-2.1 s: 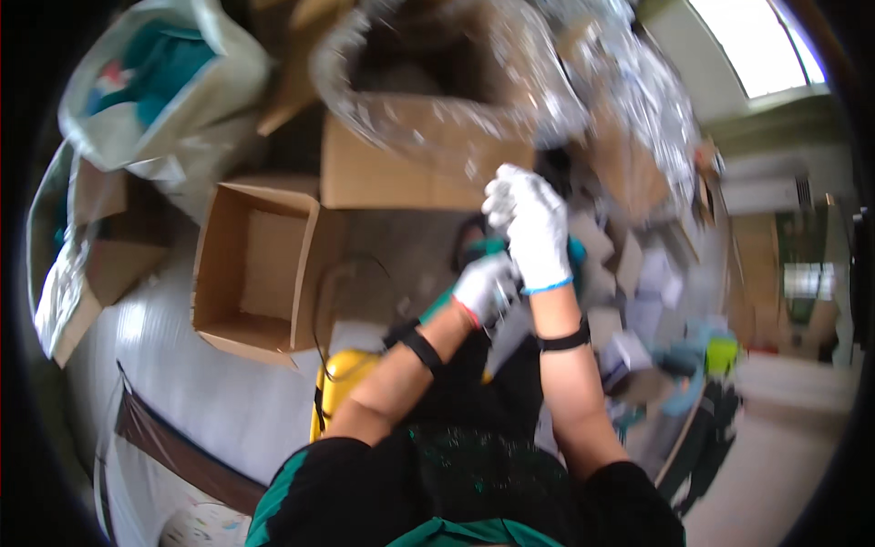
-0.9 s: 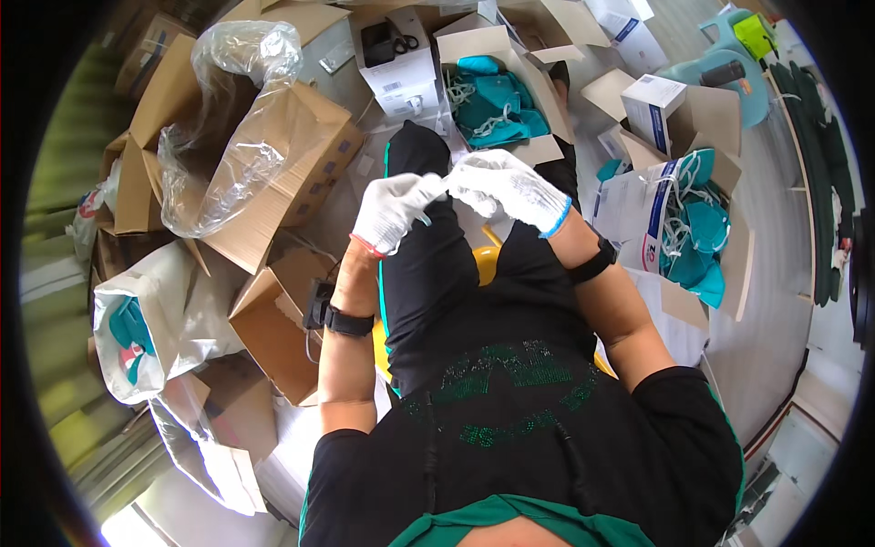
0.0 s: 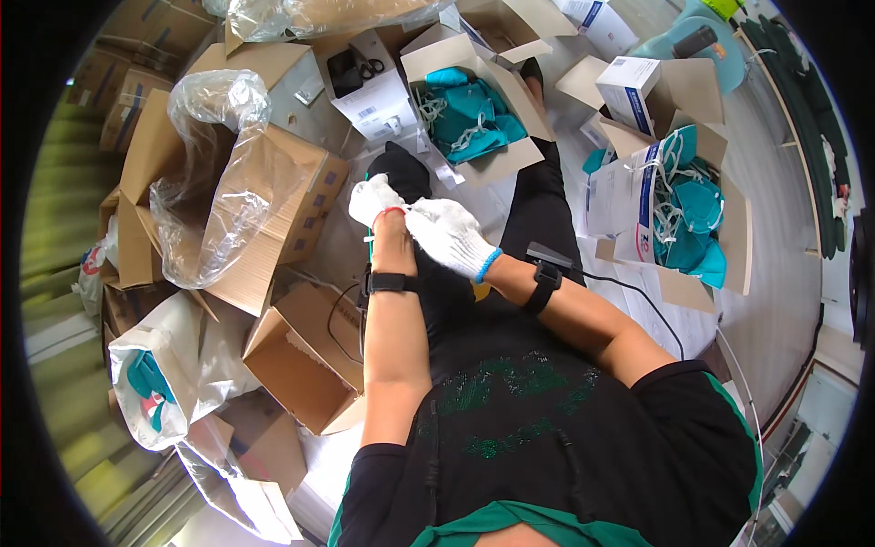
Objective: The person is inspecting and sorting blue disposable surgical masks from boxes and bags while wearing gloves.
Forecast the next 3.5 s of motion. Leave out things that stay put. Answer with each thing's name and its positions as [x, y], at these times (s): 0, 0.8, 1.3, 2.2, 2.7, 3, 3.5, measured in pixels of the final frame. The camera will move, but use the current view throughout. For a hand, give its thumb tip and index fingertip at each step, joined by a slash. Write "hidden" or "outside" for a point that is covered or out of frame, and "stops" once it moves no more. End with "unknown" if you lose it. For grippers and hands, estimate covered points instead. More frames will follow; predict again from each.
bundle of white elastic straps: [394, 209] [428, 210] [388, 212] [400, 224] [415, 215] [389, 223] [362, 182]
left hand: [381, 175]/[384, 184] [388, 175]/[386, 180] [365, 172]/[366, 187] [415, 166]/[415, 188] [397, 185]/[398, 189] [355, 170]/[355, 179] [326, 149]/[325, 192]
right hand: [410, 217]/[415, 221] [473, 260]/[477, 276] [463, 221]/[459, 228] [414, 185]/[412, 178] [453, 242]/[457, 243] [491, 258]/[487, 261] [399, 214]/[404, 184]

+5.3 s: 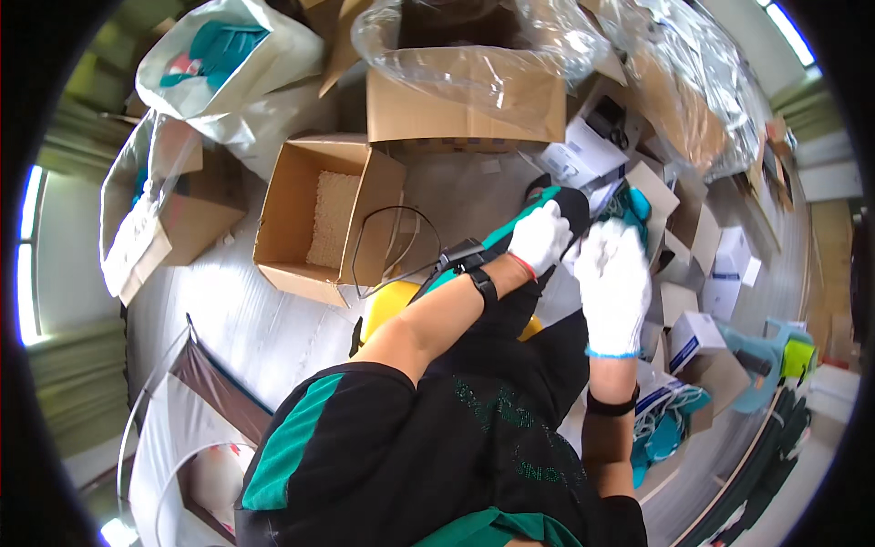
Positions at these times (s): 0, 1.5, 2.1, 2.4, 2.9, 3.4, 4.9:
teal folded face mask: hidden hidden [605, 233] [608, 232] [630, 235] [652, 215] [657, 243]
teal folded face mask: hidden hidden [631, 235] [634, 231] [677, 243] [697, 262] [667, 273]
bundle of white elastic straps: hidden hidden hidden hidden [620, 245] [646, 247] [608, 270]
left hand: [567, 235]/[560, 235] [472, 26]/[465, 28] [597, 274]/[600, 261] [601, 264]/[602, 259] [633, 209]/[633, 206] [647, 211]/[649, 193] [664, 227]/[656, 240]
right hand: [595, 255]/[599, 240] [593, 317]/[587, 315] [621, 242]/[635, 245] [628, 238]/[631, 241] [688, 258]/[682, 257] [700, 279]/[706, 277] [651, 275]/[664, 267]

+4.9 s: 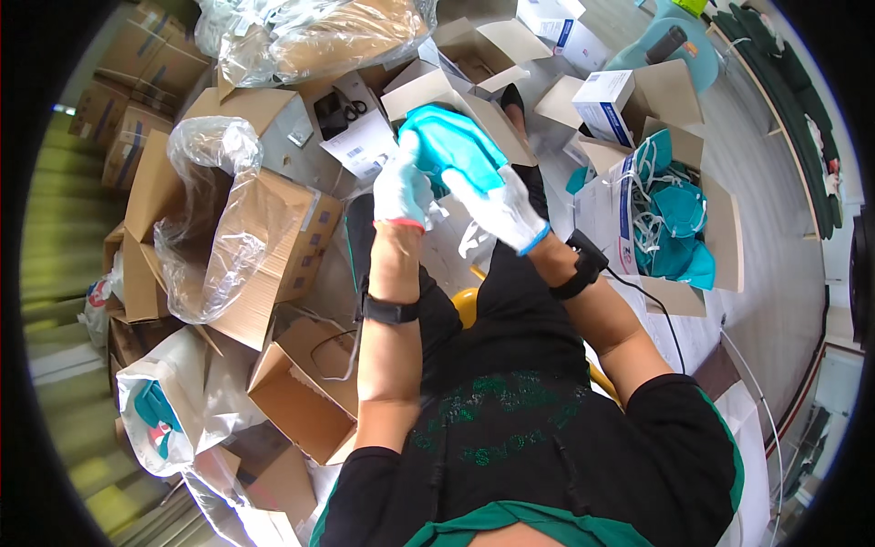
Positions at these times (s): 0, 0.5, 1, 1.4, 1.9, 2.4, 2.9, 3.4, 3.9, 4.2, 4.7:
teal folded face mask: [435, 141] [473, 197] [517, 150] [423, 167] [456, 175] [455, 179] [499, 233] [385, 238] [137, 391] hidden hidden
teal folded face mask: [462, 150] [482, 201] [523, 148] [423, 166] [473, 173] [463, 184] [503, 234] [380, 240] [135, 392] hidden hidden
bundle of white elastic straps: [435, 215] [406, 186] [379, 161] [407, 198] [449, 255] [451, 253] [306, 174] [316, 288] [182, 370] [160, 378] [203, 289]
left hand: [412, 134]/[432, 140] [437, 165]/[444, 167] [395, 145]/[397, 155] [441, 176]/[448, 169] [466, 196]/[474, 190] [423, 167]/[439, 165] [277, 149]/[291, 155] [322, 285]/[332, 278] [147, 391]/[151, 378] [128, 377]/[141, 369] [128, 264]/[169, 232]
right hand: [446, 179]/[447, 158] [461, 240]/[460, 231] [493, 198]/[499, 186] [470, 246]/[456, 203] [457, 222]/[451, 194] [442, 208]/[436, 185] [489, 265]/[483, 246] [381, 271]/[382, 271] [364, 296]/[370, 303] [365, 285]/[370, 292] [252, 203]/[254, 219]

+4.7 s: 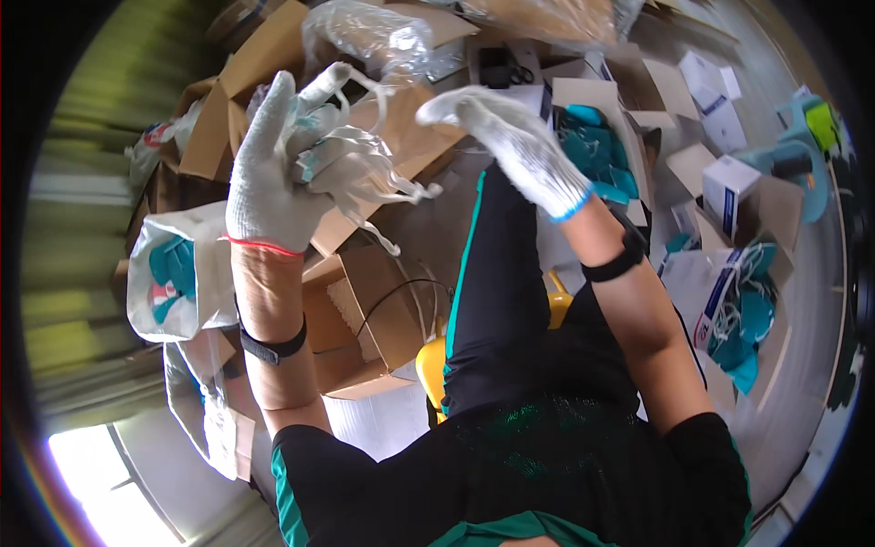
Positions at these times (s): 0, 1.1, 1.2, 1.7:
bundle of white elastic straps: [353, 164] [429, 204] stops
left hand: [267, 84]/[337, 79] [439, 163]/[446, 147] [437, 162]/[443, 147] [373, 121]/[376, 119]
right hand: [463, 107]/[436, 123] [463, 233]/[445, 248] [448, 234]/[450, 238] [480, 240]/[477, 248]

